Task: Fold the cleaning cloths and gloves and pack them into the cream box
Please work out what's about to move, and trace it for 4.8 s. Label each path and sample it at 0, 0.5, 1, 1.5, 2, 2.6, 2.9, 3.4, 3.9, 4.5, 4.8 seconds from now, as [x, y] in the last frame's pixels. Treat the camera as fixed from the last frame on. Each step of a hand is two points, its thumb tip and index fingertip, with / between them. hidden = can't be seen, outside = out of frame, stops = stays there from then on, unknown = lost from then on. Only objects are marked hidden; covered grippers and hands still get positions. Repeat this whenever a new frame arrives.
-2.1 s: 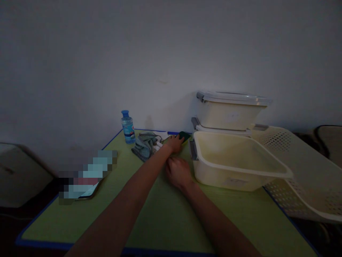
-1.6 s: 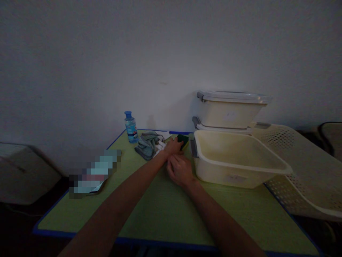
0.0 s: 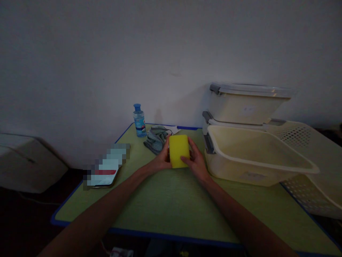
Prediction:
left hand: [177, 166]/[169, 134] [176, 171]/[167, 133] [175, 170]/[171, 136] [175, 174]/[169, 133] [175, 169]/[174, 143] [177, 161]/[173, 152] [177, 156]/[173, 153] [176, 154]/[173, 136] [166, 141]/[164, 138] [168, 144]/[167, 143] [165, 143]/[167, 145]
right hand: [181, 157]/[187, 137] [176, 167]/[185, 136] [180, 173]/[186, 135] [179, 169]/[182, 140] [180, 165]/[183, 145] [179, 161]/[183, 152] [180, 156]/[183, 155] [183, 150]/[188, 147] [182, 157]/[186, 142] [188, 146]/[187, 148] [190, 145]/[187, 151]

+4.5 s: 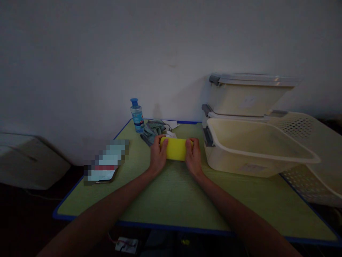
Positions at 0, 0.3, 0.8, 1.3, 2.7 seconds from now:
yellow and green sponge: [176, 148] [176, 149] [175, 148] [171, 147] [170, 138]
left hand: [167, 138]/[166, 137] [164, 138]/[166, 140] [161, 136]/[163, 138] [157, 133]/[158, 134] [176, 151]/[163, 131]
right hand: [187, 139]/[186, 142] [189, 139]/[187, 144] [187, 141]/[183, 140] [174, 158]/[177, 138] [188, 153]/[182, 139]

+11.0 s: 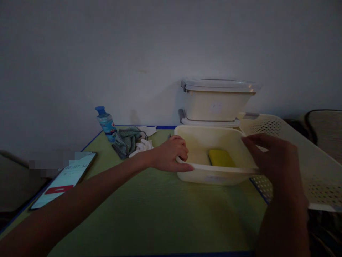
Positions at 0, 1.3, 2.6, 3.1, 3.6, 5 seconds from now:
grey-green cleaning cloth: [127, 141] [131, 138] [140, 156] [133, 166] [130, 178] [102, 139]
white glove: [142, 147] [142, 147] [142, 147] [142, 147] [142, 147] [143, 155]
left hand: [195, 170]/[175, 166] [136, 146]/[136, 146] [137, 154]/[132, 139] [138, 154]/[133, 134] [138, 159]/[143, 141] [108, 134]/[114, 134]
right hand: [245, 138]/[242, 140] [216, 157]/[212, 164] [151, 154]/[150, 140] [145, 166]/[129, 152] [137, 172]/[128, 161] [139, 163]/[141, 159]

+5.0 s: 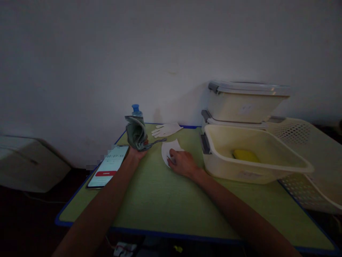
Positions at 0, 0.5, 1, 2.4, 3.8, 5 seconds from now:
grey-green cleaning cloth: [137, 133] [142, 141] hidden [165, 130] stops
white glove: [171, 151] [181, 143] [192, 173] [179, 169] [174, 178] [175, 184]
white glove: [167, 130] [167, 130] [173, 162] [158, 150] stops
left hand: [140, 130]/[145, 130] [149, 132]/[152, 130] unknown
right hand: [169, 158]/[170, 154] [159, 144]/[162, 137] [170, 184]/[170, 177] [186, 163]/[190, 160] [176, 186]/[171, 185] [169, 197]/[161, 193]

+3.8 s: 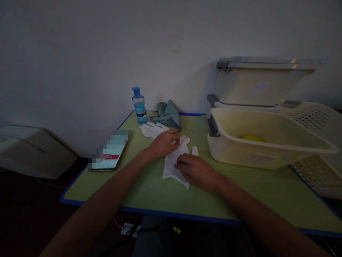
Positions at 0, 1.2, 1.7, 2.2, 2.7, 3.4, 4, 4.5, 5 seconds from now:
white glove: [178, 162] [179, 167] [181, 164] [183, 165] [187, 165] stops
left hand: [178, 144]/[179, 145] [186, 155]/[183, 152] [185, 152]/[192, 148] [187, 155]/[195, 149] [191, 154]/[195, 144] [196, 167]/[205, 156] [196, 175]/[204, 154] [196, 176]/[203, 152] [192, 182]/[193, 154]
right hand: [180, 170]/[175, 170] [173, 180]/[165, 177] [173, 180]/[166, 178] [172, 188]/[164, 182] [186, 225]/[165, 185] [190, 220]/[173, 196] [187, 221]/[172, 201] [197, 162]/[196, 166] [197, 181]/[191, 160]

